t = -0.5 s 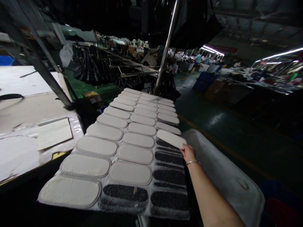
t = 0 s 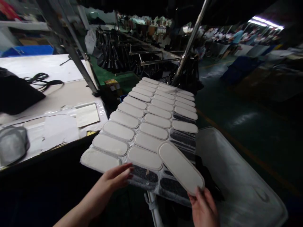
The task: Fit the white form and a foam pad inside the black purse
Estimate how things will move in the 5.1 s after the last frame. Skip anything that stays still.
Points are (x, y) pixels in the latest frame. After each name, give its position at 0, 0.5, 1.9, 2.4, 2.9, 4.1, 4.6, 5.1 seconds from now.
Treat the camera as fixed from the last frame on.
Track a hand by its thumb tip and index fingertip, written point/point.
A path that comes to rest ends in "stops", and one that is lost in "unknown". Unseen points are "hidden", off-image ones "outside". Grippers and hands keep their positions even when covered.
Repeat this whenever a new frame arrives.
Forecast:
white oval foam pad: (181, 167) (180, 175) (184, 141) stops
white oval foam pad: (185, 127) (185, 127) (185, 127) (183, 126) (196, 132) (188, 161) (183, 156) (181, 155)
right hand: (196, 187)/(195, 185) (207, 199)/(206, 194) (196, 146)/(199, 144) (196, 127)/(199, 127) (208, 134)/(210, 133) (205, 168)/(209, 163) (194, 159)/(198, 155) (191, 158)/(193, 155)

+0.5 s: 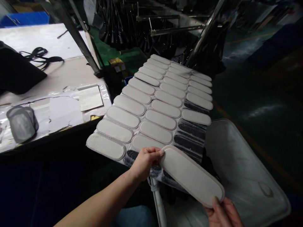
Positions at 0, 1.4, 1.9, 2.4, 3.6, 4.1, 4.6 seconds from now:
white oval foam pad: (192, 177) (194, 134) stops
white oval foam pad: (196, 117) (196, 117) (197, 115) (215, 124) (201, 155) (192, 148) (191, 146)
right hand: (215, 198)/(213, 192) (207, 139)/(211, 137) (211, 119)/(213, 119) (228, 129)/(230, 127) (215, 165)/(220, 159) (203, 153)/(207, 149) (200, 151)/(201, 148)

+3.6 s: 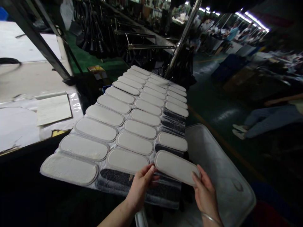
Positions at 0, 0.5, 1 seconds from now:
white oval foam pad: (177, 167) (172, 158) (170, 156)
left hand: (154, 167)/(156, 167) (149, 210)/(149, 212) (160, 177)/(165, 161)
right hand: (194, 173)/(198, 165) (183, 160)/(187, 156) (180, 159)/(182, 155)

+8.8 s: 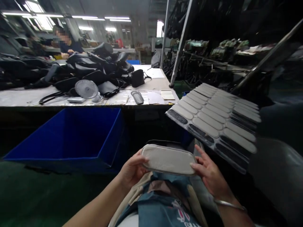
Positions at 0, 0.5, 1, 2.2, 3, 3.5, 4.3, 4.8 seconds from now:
black purse: (165, 144) (165, 144) (160, 143) (165, 144) (162, 149) (165, 146) (167, 146) (168, 148)
white oval foam pad: (168, 160) (177, 157) (171, 151) (172, 152) (164, 147) (176, 147) (171, 147) (171, 148)
left hand: (145, 158)/(150, 147) (138, 153)/(138, 149) (144, 153)/(144, 146) (149, 138)/(153, 137) (148, 145)/(151, 136) (177, 158)/(187, 147) (178, 158)/(183, 150) (177, 153)/(184, 151)
right hand: (191, 160)/(195, 146) (194, 156)/(196, 147) (184, 147)/(186, 142) (185, 149)/(186, 142) (181, 148)/(182, 141) (185, 148)/(184, 141) (185, 153)/(183, 145) (188, 158)/(188, 149)

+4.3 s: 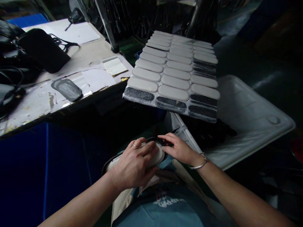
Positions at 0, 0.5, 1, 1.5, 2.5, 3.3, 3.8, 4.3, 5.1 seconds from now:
black purse: (137, 154) (140, 158) (139, 159) (138, 157) (136, 162) (132, 163) (133, 162) (135, 159) (135, 160)
white oval foam pad: (142, 156) (143, 157) (141, 157) (140, 157) (138, 161) (135, 163) (133, 163) (136, 160) (136, 160)
left hand: (156, 169)/(159, 150) (153, 159)/(161, 148) (137, 179)/(151, 167) (140, 185)/(151, 165) (129, 192)/(128, 172) (130, 183)/(130, 170) (124, 181)/(128, 169) (152, 183)/(148, 157) (149, 177)/(148, 157)
right hand: (162, 148)/(157, 138) (168, 156)/(164, 145) (168, 164)/(162, 166) (168, 154)/(160, 145) (144, 141)/(143, 139) (131, 149)/(135, 148) (141, 145)/(140, 145) (139, 140)/(143, 144) (155, 148)/(153, 134)

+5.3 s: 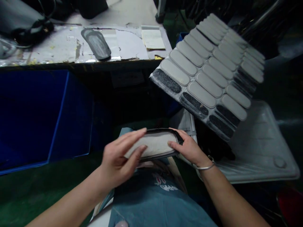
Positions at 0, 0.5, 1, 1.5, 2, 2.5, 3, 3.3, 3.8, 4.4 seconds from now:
black purse: (151, 145) (151, 146) (151, 146) (152, 145) (152, 145) (151, 145) (150, 144) (150, 145) (150, 145) (145, 146)
left hand: (143, 151)/(146, 132) (128, 144)/(126, 134) (125, 140)/(124, 133) (123, 137)/(125, 139) (123, 134)/(124, 138) (123, 132)/(124, 136) (122, 132)/(124, 136) (123, 132)/(123, 134) (123, 132)/(124, 135) (122, 141)/(123, 134)
right hand: (168, 141)/(168, 128) (169, 142)/(168, 130) (170, 141)/(167, 130) (169, 141)/(167, 131) (169, 141)/(167, 130) (137, 156)/(126, 144) (129, 150)/(126, 147) (133, 156)/(122, 144) (128, 151)/(122, 144) (134, 160)/(125, 145)

